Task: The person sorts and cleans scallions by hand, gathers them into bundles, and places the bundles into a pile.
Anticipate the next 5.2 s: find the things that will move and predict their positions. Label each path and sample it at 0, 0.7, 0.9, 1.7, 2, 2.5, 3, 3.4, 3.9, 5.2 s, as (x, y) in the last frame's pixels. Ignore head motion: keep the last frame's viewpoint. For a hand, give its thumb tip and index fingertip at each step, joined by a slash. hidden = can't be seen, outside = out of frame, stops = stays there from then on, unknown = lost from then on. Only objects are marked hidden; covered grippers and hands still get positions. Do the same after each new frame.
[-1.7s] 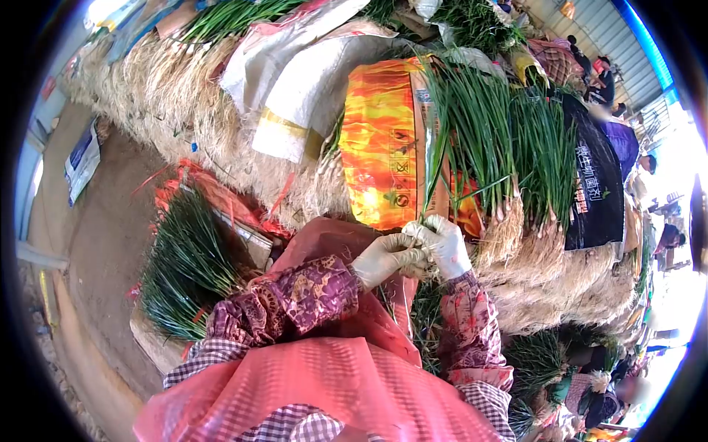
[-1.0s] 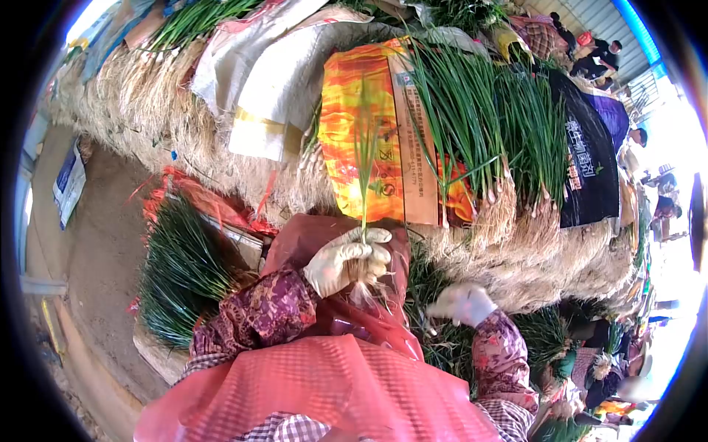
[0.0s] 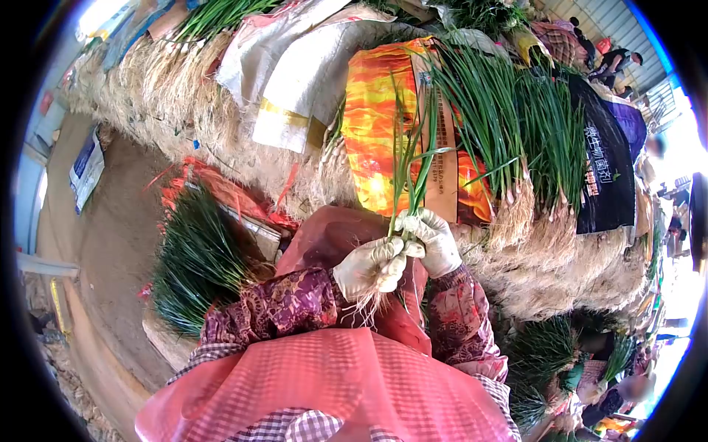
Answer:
bunch of green scallions: (403, 199) (405, 204) (405, 211) (368, 187) (398, 194) (414, 191) (411, 192) (409, 196) (404, 188) (399, 195)
left hand: (396, 239)/(418, 253) (403, 261)/(410, 262) (400, 259)/(414, 267) (379, 232)/(391, 231) (418, 243)/(427, 246) (430, 237)/(438, 238) (420, 236)/(431, 242) (410, 240)/(423, 251) (404, 235)/(416, 244) (415, 240)/(422, 235)
right hand: (407, 219)/(402, 214) (412, 230)/(412, 226) (456, 220)/(447, 222) (437, 294)/(445, 291) (484, 202)/(497, 185) (460, 201)/(458, 205) (428, 202)/(430, 205) (441, 217)/(430, 220) (449, 314)/(444, 308) (428, 305)/(428, 301)

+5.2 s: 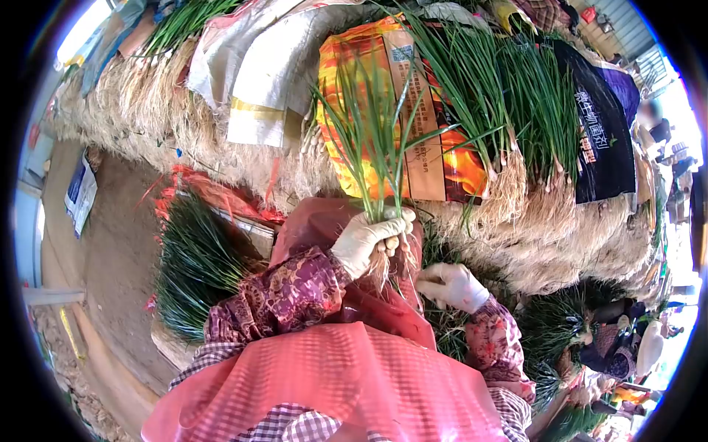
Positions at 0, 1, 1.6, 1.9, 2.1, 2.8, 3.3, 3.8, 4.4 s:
bunch of green scallions: (379, 177) (384, 186) (368, 165) (375, 178) (374, 174) (370, 181) (376, 185) (367, 176) (384, 176)
left hand: (400, 222)/(408, 216) (397, 233)/(405, 236) (397, 215)/(401, 214) (408, 234)/(410, 234) (397, 236)/(401, 232) (393, 237)/(396, 230) (395, 245)/(409, 239) (400, 235)/(405, 231) (408, 241)/(417, 236)
right hand: (422, 289)/(423, 284) (412, 216)/(409, 218) (457, 165)/(464, 171) (406, 199)/(404, 206) (413, 207)/(419, 217) (416, 234)/(410, 224) (472, 201)/(478, 180) (480, 186)/(483, 177) (436, 196)/(435, 202)

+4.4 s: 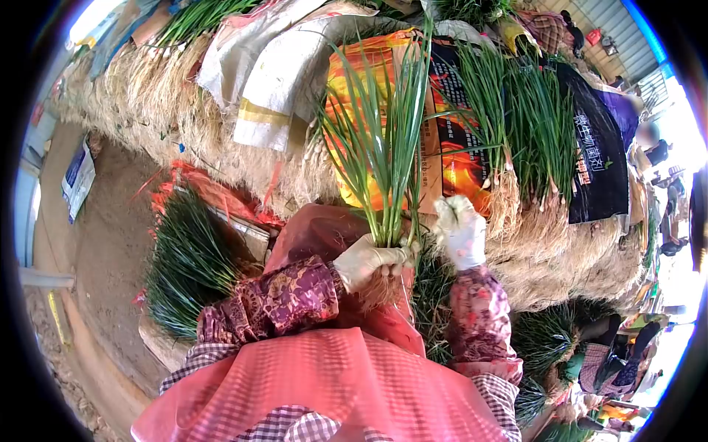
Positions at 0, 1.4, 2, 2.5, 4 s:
bunch of green scallions: (387, 188) (369, 179) (396, 165) (423, 150) (375, 168)
small cluster of scallions: (487, 127) (491, 135) (486, 158) (491, 140) hidden
left hand: (407, 252)/(415, 247) (402, 250)/(409, 246) (430, 212)/(436, 211) (450, 199)/(453, 204) (404, 229)/(411, 226)
right hand: (436, 210)/(434, 216) (478, 179)/(480, 186) (464, 210)/(458, 200) (468, 177)/(466, 172) (504, 186)/(506, 189)

